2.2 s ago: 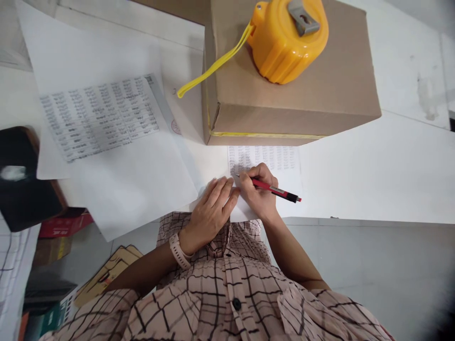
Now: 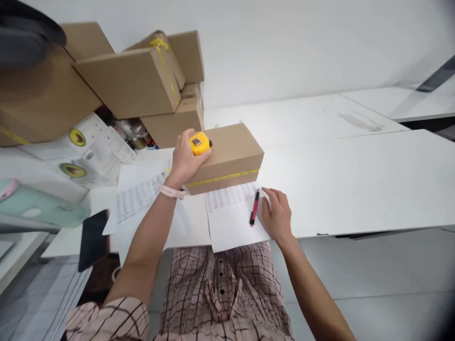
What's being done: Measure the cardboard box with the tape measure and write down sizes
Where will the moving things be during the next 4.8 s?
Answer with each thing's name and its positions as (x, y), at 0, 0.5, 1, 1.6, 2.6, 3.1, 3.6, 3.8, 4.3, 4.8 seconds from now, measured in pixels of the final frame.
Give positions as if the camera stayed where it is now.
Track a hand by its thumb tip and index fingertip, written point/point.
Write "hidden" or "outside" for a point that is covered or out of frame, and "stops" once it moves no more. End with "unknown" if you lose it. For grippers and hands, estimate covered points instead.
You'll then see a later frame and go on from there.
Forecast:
yellow tape measure: (200, 144) (204, 164) (146, 152) (158, 152) (227, 199) (222, 200) (176, 195) (173, 172) (222, 206) (234, 218)
cardboard box with yellow tape: (225, 157) (225, 157) (225, 157) (225, 157) (225, 157) (225, 157) (219, 161) (226, 155) (223, 147) (222, 146)
left hand: (211, 155)/(195, 133) (205, 155)/(206, 151) (147, 139)/(151, 144) (156, 142)/(163, 148) (217, 183)/(231, 182) (216, 192)/(226, 187) (183, 192)/(178, 180) (181, 170)/(176, 159) (227, 204)/(225, 189) (239, 212)/(238, 201)
right hand: (267, 201)/(261, 191) (233, 144)/(224, 152) (256, 128)/(263, 128) (242, 137)/(244, 142) (210, 130)/(214, 135) (209, 121)/(214, 126) (258, 137)/(254, 135) (255, 119)/(258, 125) (243, 116)/(234, 105) (236, 116)/(222, 113)

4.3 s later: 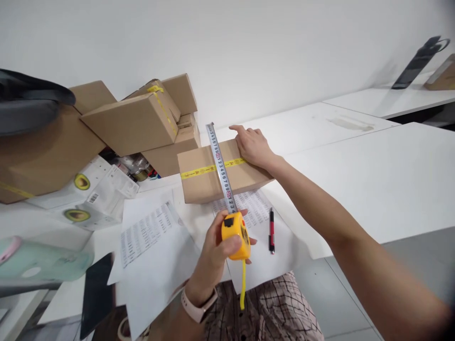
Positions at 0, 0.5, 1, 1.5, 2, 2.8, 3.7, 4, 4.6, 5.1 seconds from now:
yellow tape measure: (235, 236) (250, 246) (254, 246) (235, 263) (222, 272) (240, 274) (203, 179) (202, 171) (204, 166) (216, 182)
cardboard box with yellow tape: (225, 170) (224, 168) (223, 169) (223, 171) (223, 189) (222, 188) (231, 181) (231, 174) (229, 171) (231, 177)
red and black pen: (272, 230) (272, 230) (272, 230) (272, 230) (272, 230) (272, 230) (272, 230) (272, 230) (272, 230) (271, 220)
left hand: (241, 235)/(235, 215) (255, 242)/(251, 226) (265, 250)/(255, 230) (249, 277)/(228, 240) (235, 282)/(216, 255) (253, 294)/(235, 250) (223, 202)/(217, 180) (221, 194)/(211, 169) (225, 185)/(213, 159) (234, 237)/(229, 220)
right hand: (240, 138)/(229, 129) (234, 139)/(219, 138) (233, 139)/(220, 140) (229, 144)/(228, 139) (239, 190)/(238, 174) (266, 228)/(263, 237) (253, 236)/(248, 219) (253, 236)/(248, 219) (256, 247)/(250, 229) (279, 236)/(272, 231)

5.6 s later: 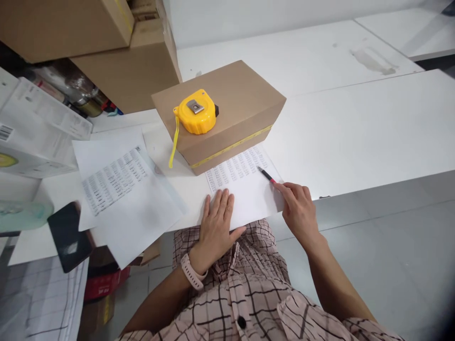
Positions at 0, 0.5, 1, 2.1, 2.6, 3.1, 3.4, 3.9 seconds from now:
red and black pen: (271, 179) (273, 183) (227, 187) (239, 190) (242, 191) (245, 191) (249, 191) (250, 191)
white paper sheet with table of sizes: (245, 188) (249, 191) (253, 193) stops
left hand: (245, 225)/(234, 195) (222, 224)/(236, 205) (225, 219)/(236, 205) stops
right hand: (291, 197)/(273, 183) (280, 190)/(269, 182) (256, 182)/(243, 193) (227, 191)/(236, 197) stops

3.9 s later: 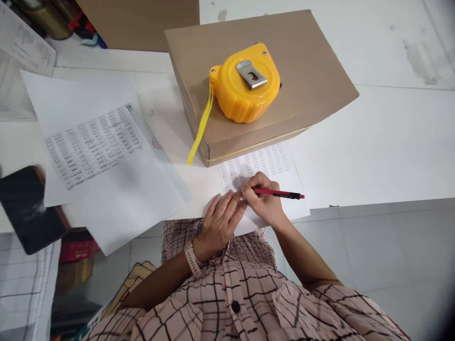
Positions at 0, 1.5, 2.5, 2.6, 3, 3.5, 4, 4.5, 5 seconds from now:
yellow tape measure: (246, 83) (246, 83) (285, 104) (295, 111) (114, 102) (140, 84) (142, 101) (288, 184) (278, 167)
red and black pen: (274, 193) (296, 179) hidden hidden hidden hidden hidden hidden hidden
right hand: (244, 184)/(254, 193) (309, 169)/(297, 161) unknown

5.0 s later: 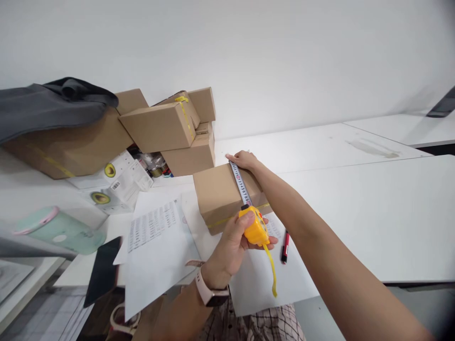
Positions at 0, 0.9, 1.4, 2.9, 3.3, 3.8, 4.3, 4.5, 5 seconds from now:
yellow tape measure: (254, 226) (268, 225) (267, 224) (234, 223) (246, 239) (254, 237) (243, 256) (242, 268) (250, 296)
cardboard box with yellow tape: (231, 195) (231, 195) (231, 195) (234, 174) (231, 175) (231, 175) (230, 187) (233, 189) (238, 184)
left hand: (254, 210)/(260, 216) (272, 208)/(271, 212) (270, 208)/(271, 212) (238, 218)/(236, 207) (253, 235)/(247, 225) (267, 249)/(254, 226) (253, 271)/(243, 240) (252, 287)/(244, 250) (267, 336)/(263, 275)

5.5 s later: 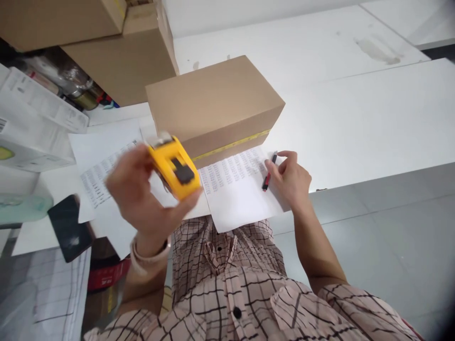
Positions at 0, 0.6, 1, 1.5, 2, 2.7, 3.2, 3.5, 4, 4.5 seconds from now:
yellow tape measure: (175, 168) (185, 107) stops
red and black pen: (269, 171) (292, 191) (242, 189) (252, 184) (250, 189) (252, 188) stops
left hand: (202, 190)/(145, 148) (214, 188)/(218, 177) (224, 209)/(229, 197) (225, 206)/(226, 197) stops
right hand: (267, 163)/(275, 158) (279, 183)/(282, 173) (223, 182)/(223, 180) (224, 182)/(234, 187) (225, 185)/(234, 190) stops

